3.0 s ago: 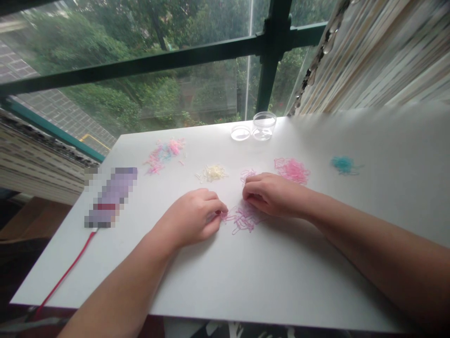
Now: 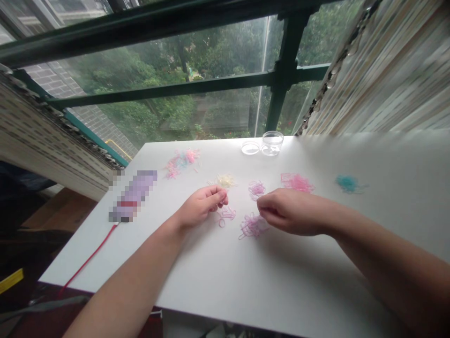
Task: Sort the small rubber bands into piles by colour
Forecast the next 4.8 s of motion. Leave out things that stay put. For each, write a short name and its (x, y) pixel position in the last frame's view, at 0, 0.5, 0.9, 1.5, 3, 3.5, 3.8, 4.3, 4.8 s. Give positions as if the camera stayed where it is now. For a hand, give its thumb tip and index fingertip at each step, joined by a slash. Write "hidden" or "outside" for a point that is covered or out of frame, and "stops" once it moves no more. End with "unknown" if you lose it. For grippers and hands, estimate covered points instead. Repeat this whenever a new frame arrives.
small pinch of pink rubber bands: (223, 200) (224, 197) hidden hidden (212, 218) hidden hidden hidden hidden
left hand: (227, 193)/(225, 204) (225, 194)/(224, 198) (211, 213)/(213, 214) (213, 220)/(215, 217) (211, 222)/(212, 223) (214, 225)/(213, 227) (218, 220)/(212, 226) (214, 209)/(214, 211) (218, 214)/(216, 218)
right hand: (269, 214)/(277, 222) (243, 204)/(244, 211) (237, 206)/(239, 212) (238, 211)/(243, 218) (240, 200)/(244, 201) (243, 213)/(245, 214) (244, 217)/(244, 217) (245, 216)/(246, 216) (245, 211)/(248, 211)

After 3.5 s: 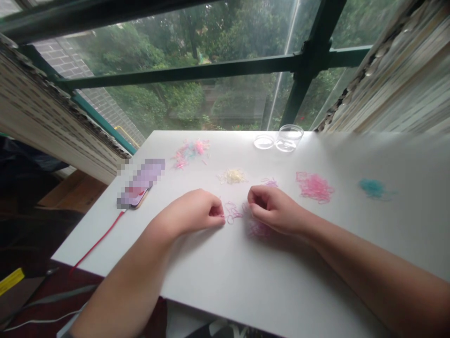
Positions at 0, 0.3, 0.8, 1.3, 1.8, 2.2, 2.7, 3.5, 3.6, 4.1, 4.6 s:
small pinch of pink rubber bands: hidden hidden hidden hidden (220, 201) (264, 189) (318, 175) hidden hidden hidden hidden
left hand: (222, 220)/(220, 222) (225, 215)/(219, 221) (222, 204)/(221, 206) (226, 209)/(223, 213) (220, 204)/(216, 206) (293, 186)/(285, 187) (315, 178)/(319, 173) (297, 162)/(308, 159) (286, 173)/(291, 170) (276, 229)/(275, 227) (261, 211)/(263, 210)
right hand: (254, 211)/(256, 212) (254, 214)/(255, 215) (255, 214)/(257, 214) (256, 209)/(259, 209) (315, 185)/(317, 188) (334, 185)/(335, 188) (335, 175)/(322, 177) (342, 180)/(328, 179) (337, 183)/(325, 183) (331, 190)/(318, 190) (330, 191)/(318, 191)

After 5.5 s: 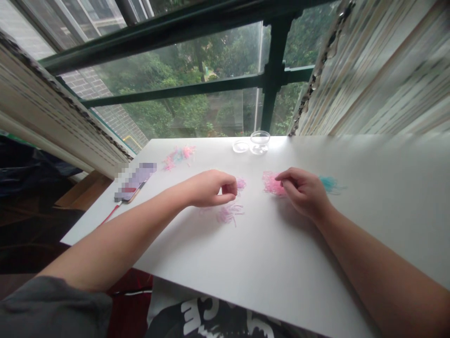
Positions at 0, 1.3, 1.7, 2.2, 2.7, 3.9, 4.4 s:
loose bunch of purple rubber bands: (229, 213) (221, 217) (226, 213) (222, 212) (221, 212) (221, 212) (215, 214)
left hand: (232, 198)/(233, 199) (215, 220)/(224, 215) (223, 216)/(226, 218) (217, 210)/(219, 212) (203, 202)/(209, 200) (197, 200)/(206, 197) (193, 200)/(202, 193)
right hand: (286, 184)/(277, 184) (235, 221)/(233, 223) (237, 218)/(234, 221) (239, 219)/(234, 216) (254, 209)/(246, 203) (238, 209)/(234, 211) (229, 202)/(223, 207)

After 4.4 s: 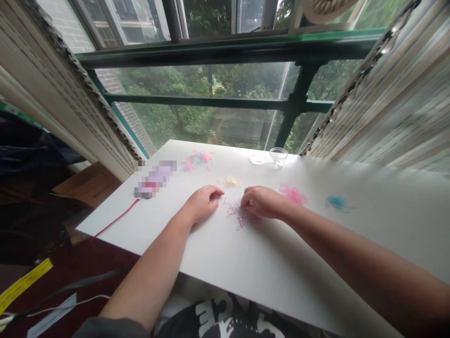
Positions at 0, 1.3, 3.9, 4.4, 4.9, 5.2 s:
loose bunch of purple rubber bands: (243, 216) (260, 214) (258, 195) stops
left hand: (216, 201)/(223, 196) (266, 226)/(263, 196) (210, 177)/(212, 174) (210, 178)/(213, 175) (207, 176)/(206, 164) (212, 174)/(212, 166)
right hand: (249, 207)/(243, 211) (311, 212)/(307, 211) unknown

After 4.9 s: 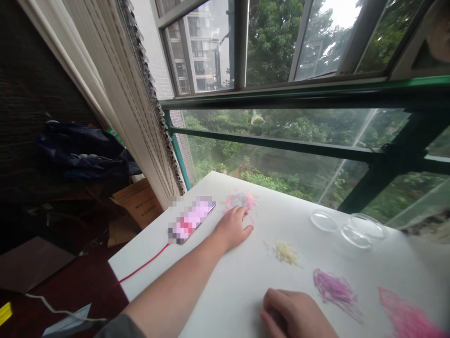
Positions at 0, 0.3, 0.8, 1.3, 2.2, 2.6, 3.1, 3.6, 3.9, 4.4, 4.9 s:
left hand: (252, 228)/(251, 211) (258, 227)/(259, 214) (259, 222)/(266, 219) (266, 239)/(276, 238) (222, 203)/(225, 197) (226, 203)/(227, 205) (226, 202)/(228, 200) (227, 209)/(227, 210) (228, 209)/(230, 205) (227, 208)/(228, 208) (276, 240)/(278, 240)

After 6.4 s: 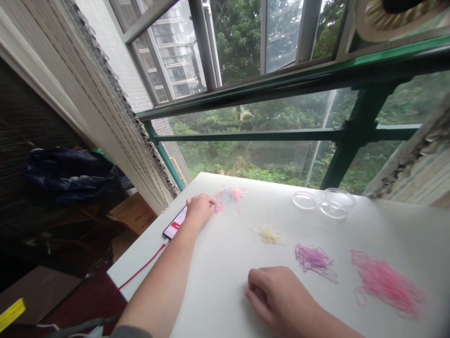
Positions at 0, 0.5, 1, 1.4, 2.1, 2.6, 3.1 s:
left hand: (214, 206)/(216, 207) (214, 200)/(215, 200) (217, 201)/(223, 199) (214, 200)/(222, 198) (215, 208)/(217, 207) (213, 206)/(214, 208) (225, 208)/(225, 209)

